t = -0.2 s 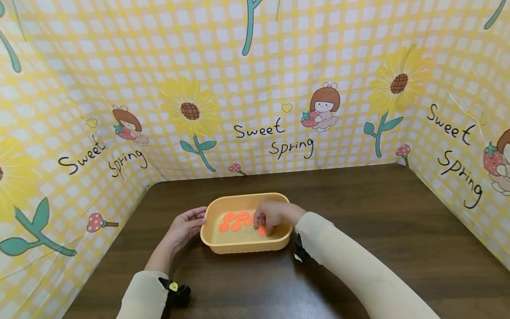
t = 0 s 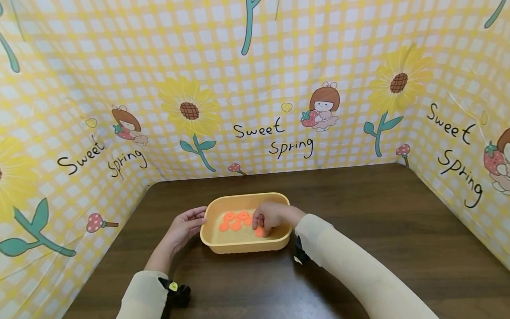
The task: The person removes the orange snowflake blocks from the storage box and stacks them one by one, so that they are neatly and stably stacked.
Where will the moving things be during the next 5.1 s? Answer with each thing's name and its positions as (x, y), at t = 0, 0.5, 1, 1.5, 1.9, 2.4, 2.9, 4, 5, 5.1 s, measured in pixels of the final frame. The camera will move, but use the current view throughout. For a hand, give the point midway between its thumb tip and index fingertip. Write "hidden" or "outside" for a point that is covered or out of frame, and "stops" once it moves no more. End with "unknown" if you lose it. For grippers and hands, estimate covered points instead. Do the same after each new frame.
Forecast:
orange snowflake block: (260, 232) (255, 233) (255, 235) (254, 234) (254, 233) (251, 229) (251, 220) (284, 193) (318, 193) (319, 195)
right hand: (252, 230) (247, 231) (247, 233) (248, 233) (247, 232) (241, 228) (243, 219) (276, 193) (308, 193) (309, 194)

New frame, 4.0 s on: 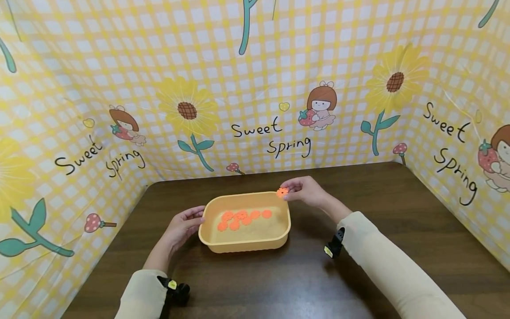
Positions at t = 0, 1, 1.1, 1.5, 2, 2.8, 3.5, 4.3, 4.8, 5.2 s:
orange snowflake block: (282, 192) (316, 192) (316, 194) (317, 198) stops
right hand: (274, 192) (306, 192) (307, 193) (308, 198) (308, 199) (308, 199) (307, 194) (289, 187) (268, 188) (250, 197)

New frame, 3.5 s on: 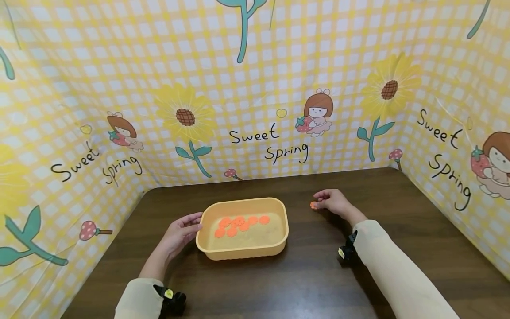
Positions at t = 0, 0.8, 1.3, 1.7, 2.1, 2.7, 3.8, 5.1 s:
right hand: (305, 200) (287, 192) (266, 193) (248, 202) (235, 212) (224, 224) (223, 233) (224, 236)

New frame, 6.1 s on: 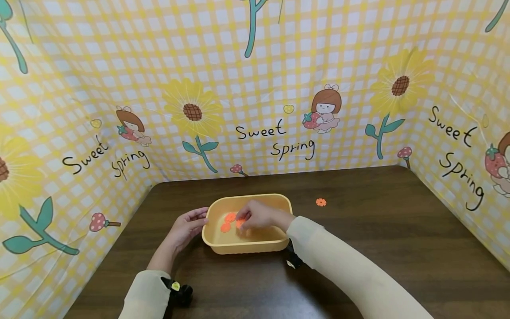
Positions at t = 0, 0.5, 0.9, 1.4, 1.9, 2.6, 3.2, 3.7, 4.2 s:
orange snowflake block: (240, 223) (247, 215) (259, 204) (281, 195) (304, 192) (321, 198) stops
right hand: (231, 224) (236, 217) (248, 205) (270, 195) (292, 193) (310, 196) stops

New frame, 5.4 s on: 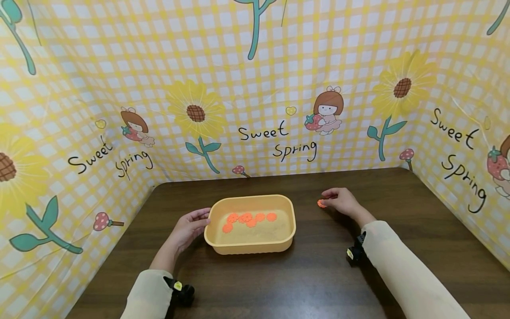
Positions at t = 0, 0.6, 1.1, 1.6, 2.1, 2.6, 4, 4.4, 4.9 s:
right hand: (312, 197) (296, 190) (274, 189) (254, 201) (249, 209) (243, 216) (237, 220) stops

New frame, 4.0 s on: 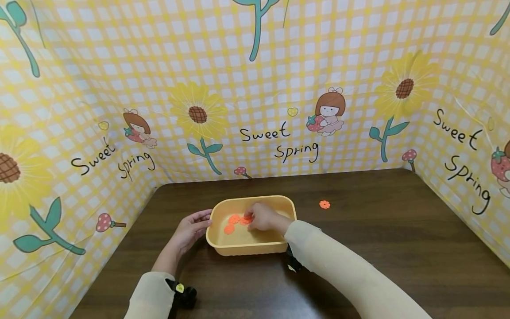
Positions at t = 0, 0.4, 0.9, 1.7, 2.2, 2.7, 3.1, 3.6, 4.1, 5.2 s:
orange snowflake block: (248, 218) (247, 220) (247, 221) (246, 221) (244, 221) (246, 220) (254, 212) (269, 203) (289, 195) (325, 198)
right hand: (238, 222) (237, 223) (237, 222) (236, 224) (233, 223) (236, 220) (244, 212) (259, 203) (277, 195) (314, 197)

